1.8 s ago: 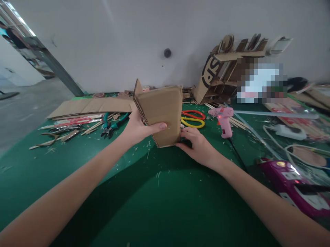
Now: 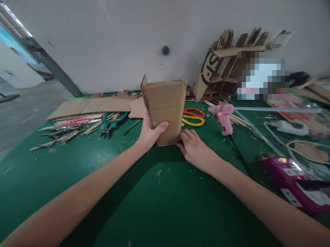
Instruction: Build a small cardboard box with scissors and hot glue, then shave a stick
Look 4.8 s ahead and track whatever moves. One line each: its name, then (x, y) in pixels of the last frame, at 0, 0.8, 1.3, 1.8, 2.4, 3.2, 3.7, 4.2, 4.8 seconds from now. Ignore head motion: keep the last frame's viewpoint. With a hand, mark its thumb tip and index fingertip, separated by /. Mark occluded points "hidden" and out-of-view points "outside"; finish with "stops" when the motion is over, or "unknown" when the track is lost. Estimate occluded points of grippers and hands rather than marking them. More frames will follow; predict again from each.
partly built cardboard box: (164, 110) (166, 111) (166, 112) (164, 110) (165, 110) (165, 109) (166, 113) (156, 108) (155, 108)
pink hot glue gun: (223, 115) (223, 115) (223, 115) (223, 115) (223, 115) (223, 115) (218, 114) (213, 114) (167, 129)
left hand: (167, 122)/(155, 102) (163, 122)/(161, 108) (165, 131)/(163, 111) (158, 144)/(165, 119) (158, 144)/(164, 116) (173, 118)/(154, 62) (166, 118)/(159, 70) (156, 117)/(145, 62) (154, 114)/(149, 68)
right hand: (179, 142)/(177, 143) (177, 135)/(175, 135) (178, 135)/(174, 135) (177, 135)/(176, 137) (176, 136)/(174, 137) (163, 155)/(160, 149) unknown

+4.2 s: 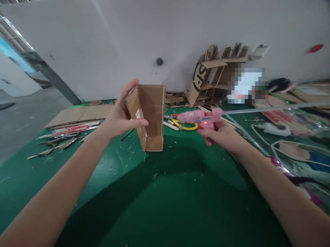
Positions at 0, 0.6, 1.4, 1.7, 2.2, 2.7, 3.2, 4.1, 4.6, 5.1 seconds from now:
pink hot glue gun: (204, 119) (162, 134) (159, 133) (160, 134) (161, 133) (159, 132) (160, 136) (163, 132) stops
left hand: (150, 124)/(140, 77) (148, 121)/(143, 81) (147, 122)/(136, 77) (146, 123)/(142, 84) (145, 123)/(143, 85) (146, 124)/(147, 86) (146, 124)/(148, 89) (147, 125)/(147, 87) (147, 123)/(148, 89) (147, 124)/(146, 85)
right hand: (199, 131)/(199, 131) (162, 144)/(168, 148) (157, 142)/(163, 148) (158, 142)/(164, 149) (158, 142)/(165, 148) (156, 141)/(160, 147) (157, 145)/(165, 151) (160, 140)/(165, 147) stops

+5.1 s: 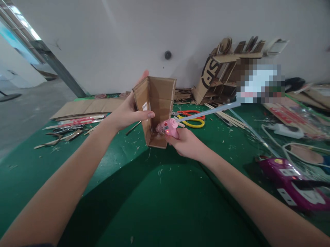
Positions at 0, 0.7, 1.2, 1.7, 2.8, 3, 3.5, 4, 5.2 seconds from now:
pink hot glue gun: (169, 128) (165, 129) (168, 128) (167, 134) (166, 138) (168, 134) (166, 137) (166, 132) (169, 128)
right hand: (165, 138)/(172, 144) (163, 138)/(168, 143) (165, 137)/(171, 144) (165, 144)/(175, 148) (165, 148)/(176, 153) (166, 145)/(174, 152) (167, 151)/(178, 155) (166, 143)/(175, 149) (168, 136)/(171, 142)

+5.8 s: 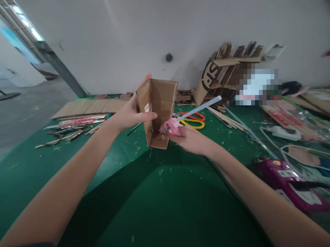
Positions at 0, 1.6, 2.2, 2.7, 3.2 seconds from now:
partly built cardboard box: (159, 111) (159, 111) (158, 111) (159, 112) (142, 111)
pink hot glue gun: (171, 127) (179, 127) (186, 129) (220, 111) (213, 112)
left hand: (157, 119)/(152, 76) (158, 118)/(159, 81) (158, 117)/(152, 75) (155, 116)/(156, 97) (124, 85)/(141, 89)
right hand: (169, 137)/(172, 142) (175, 137)/(181, 143) (183, 141)/(187, 142) (211, 113)/(211, 117) (207, 116)/(209, 117)

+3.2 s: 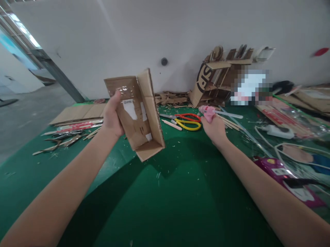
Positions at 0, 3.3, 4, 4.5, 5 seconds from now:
partly built cardboard box: (138, 115) (155, 116) (154, 116) (155, 113) (162, 113)
left hand: (120, 91)/(137, 94) (144, 122)/(155, 114) (142, 123)/(156, 115) unknown
right hand: (203, 117)/(205, 118) (160, 151)/(166, 131) (159, 151)/(165, 130) (171, 137)/(171, 123) (172, 134)/(172, 136)

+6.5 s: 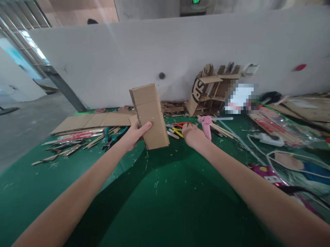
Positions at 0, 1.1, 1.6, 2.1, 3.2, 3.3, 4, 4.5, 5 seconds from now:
partly built cardboard box: (150, 117) (139, 115) (136, 116) hidden (139, 116) (138, 116) (141, 118) (146, 120) (146, 118)
scissors with red and yellow handles: (179, 129) hidden (191, 152) (190, 153) (191, 152) (191, 152) (191, 153) (190, 151) (191, 148)
left hand: (151, 122)/(152, 119) (138, 117)/(143, 119) (135, 118)/(142, 118) unknown

